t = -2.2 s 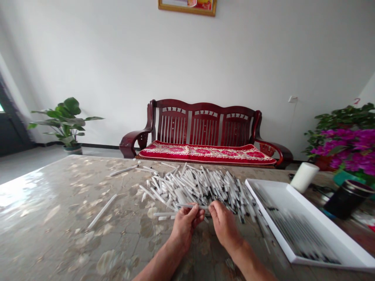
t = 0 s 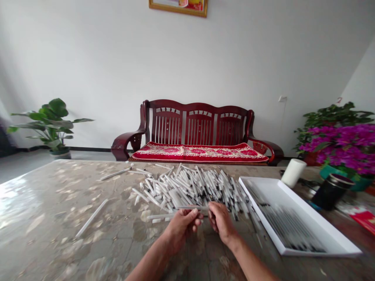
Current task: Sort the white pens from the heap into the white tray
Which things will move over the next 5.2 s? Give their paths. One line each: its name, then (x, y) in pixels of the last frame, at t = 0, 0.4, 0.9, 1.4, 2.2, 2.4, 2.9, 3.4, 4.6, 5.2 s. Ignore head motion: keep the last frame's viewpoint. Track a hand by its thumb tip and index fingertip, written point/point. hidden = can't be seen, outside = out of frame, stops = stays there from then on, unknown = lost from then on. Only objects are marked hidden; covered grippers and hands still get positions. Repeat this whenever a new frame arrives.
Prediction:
white pen: (193, 208) (193, 218) (199, 212) (194, 205) (193, 203) (193, 204) (192, 205) (193, 205) (252, 188) hidden
clear pen cap: hidden hidden hidden (229, 195) (209, 203) (207, 203) (205, 206) (205, 208) hidden hidden
left hand: (202, 210)/(200, 213) (201, 212)/(204, 226) (198, 205)/(196, 207) (191, 200)/(188, 204) (188, 199)/(185, 203) (188, 199)/(186, 203) (190, 202)/(188, 205) (193, 203)/(190, 204) (206, 218)/(202, 218) (201, 214)/(199, 214)
right hand: (208, 202)/(210, 217) (208, 208)/(213, 221) (239, 201)/(238, 204) (229, 198)/(225, 197) (208, 203)/(210, 202) (206, 204)/(207, 200) (204, 206)/(204, 205) (204, 207)/(206, 206) (247, 178)/(250, 184) (236, 184)/(235, 183)

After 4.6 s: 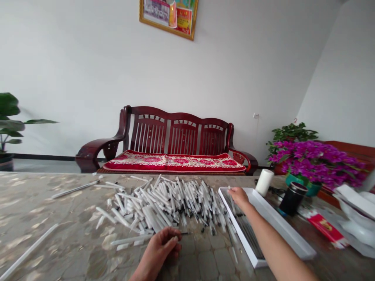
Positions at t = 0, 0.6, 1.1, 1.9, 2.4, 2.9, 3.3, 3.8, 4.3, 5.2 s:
white pen: hidden hidden hidden (162, 227) (165, 225) (165, 224) (165, 224) (165, 225) (163, 224) (157, 218)
thin black ink refill: hidden hidden hidden hidden (194, 228) (193, 216) (194, 220) (197, 221) (185, 222) hidden
left hand: (182, 236)/(178, 236) (177, 233)/(175, 232) (176, 227)/(175, 229) (165, 218)/(162, 225) (161, 218)/(161, 223) (163, 220)/(161, 225) (164, 223)/(164, 226) (166, 223)/(164, 226) (165, 222)/(163, 226) (157, 219)/(157, 217)
right hand: (226, 189)/(228, 195) (216, 195)/(215, 194) (205, 205)/(201, 199) (192, 232)/(185, 235) (206, 234)/(199, 236) (182, 220)/(186, 219) (182, 221)/(184, 221) (182, 222)/(183, 217) (192, 214)/(185, 214) (185, 222)/(179, 221)

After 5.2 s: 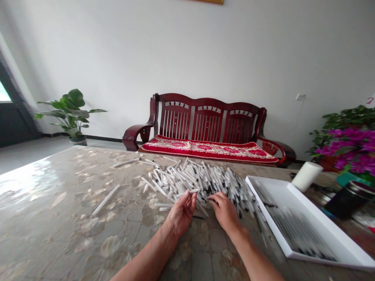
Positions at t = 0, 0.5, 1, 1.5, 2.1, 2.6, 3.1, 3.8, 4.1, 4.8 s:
white pen: (188, 193) (190, 192) (192, 193) (194, 194) (195, 195) (196, 197) (196, 197) (196, 197) (199, 197) (202, 201)
left hand: (188, 194)/(188, 192) (191, 191)/(190, 192) (193, 192)/(192, 192) (197, 193)/(194, 193) (199, 193)/(195, 195) (201, 195)/(196, 197) (201, 195)/(196, 197) (201, 195)/(197, 199) (207, 199)/(204, 201) (202, 196)/(199, 200)
right hand: (213, 200)/(207, 199) (207, 202)/(203, 199) (211, 196)/(208, 194) (210, 194)/(210, 194) (210, 196)/(209, 197) (212, 194)/(209, 205) (210, 196)/(209, 204) (209, 196)/(210, 206) (215, 193)/(216, 208) (244, 203)/(238, 202)

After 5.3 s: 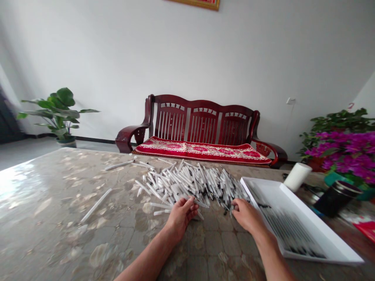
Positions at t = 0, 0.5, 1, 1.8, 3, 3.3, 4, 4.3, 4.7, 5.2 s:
white pen: (196, 202) (195, 202) (194, 200) (196, 201) (258, 190) (261, 186) hidden hidden hidden hidden
clear pen cap: hidden (227, 203) (217, 200) (209, 204) hidden hidden hidden hidden hidden hidden
left hand: (193, 197)/(192, 200) (194, 195)/(192, 200) (194, 195)/(191, 197) (198, 200)/(194, 201) (207, 213)/(201, 210) (206, 212)/(202, 212) (199, 208)/(199, 209) (198, 210)/(200, 211) (198, 213)/(202, 213) (203, 207)/(204, 206)
right hand: (236, 210)/(232, 206) (231, 207)/(225, 202) (216, 201)/(219, 199) (208, 204)/(209, 203) (251, 176)/(254, 180) (253, 176)/(255, 175) (253, 185)/(251, 184) (236, 190)/(235, 189) (230, 194)/(233, 197) (214, 204)/(212, 204)

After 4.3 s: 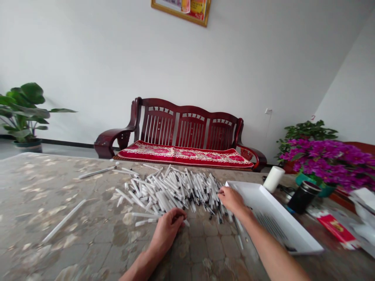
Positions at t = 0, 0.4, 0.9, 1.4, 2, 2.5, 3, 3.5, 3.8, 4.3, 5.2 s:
white pen: hidden hidden hidden (177, 210) (185, 206) (183, 203) (183, 205) (185, 208) (187, 213) (197, 217) (190, 215)
thin black ink refill: hidden hidden hidden hidden hidden (207, 200) (208, 202) (207, 205) (206, 210) hidden hidden
left hand: (184, 217)/(186, 217) (184, 220)/(188, 219) (188, 214)/(189, 213) (179, 208)/(182, 214) (179, 213)/(184, 209) (175, 210)/(180, 205) (175, 210)/(180, 206) (175, 212)/(182, 208) (177, 216)/(185, 213) (186, 218)/(193, 218) (187, 210)/(188, 215)
right hand: (222, 194)/(220, 193) (216, 198)/(218, 201) (200, 209)/(198, 210) (209, 207)/(205, 206) (215, 207)/(213, 209) (219, 203)/(215, 203) (220, 203)/(216, 204) (219, 205)/(215, 206) (213, 209)/(209, 211) (213, 213)/(196, 213) (202, 216)/(191, 212)

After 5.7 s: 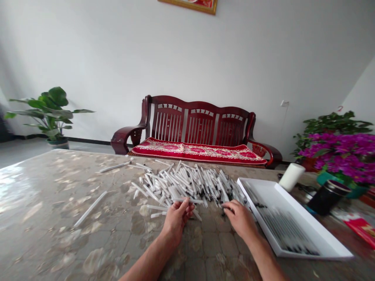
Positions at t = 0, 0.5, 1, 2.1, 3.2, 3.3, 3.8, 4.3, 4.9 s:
white pen: (191, 201) (194, 203) (197, 205) (196, 206) (196, 206) (197, 207) (197, 207) (195, 206) (183, 199)
black pen tip: (223, 206) (214, 208) (211, 207) hidden hidden hidden hidden hidden hidden
left hand: (191, 197)/(188, 203) (194, 198)/(191, 204) (195, 201)/(193, 204) (198, 203)/(196, 206) (199, 204)/(196, 208) (199, 204)/(197, 208) (199, 204)/(196, 209) (198, 204)/(195, 208) (186, 198)/(189, 202)
right hand: (226, 208)/(221, 207) (215, 210)/(213, 209) (212, 209)/(210, 209) (210, 206)/(209, 214) (210, 207)/(209, 216) (211, 206)/(211, 219) (211, 205)/(210, 218) (212, 206)/(206, 213) (235, 203)/(228, 199)

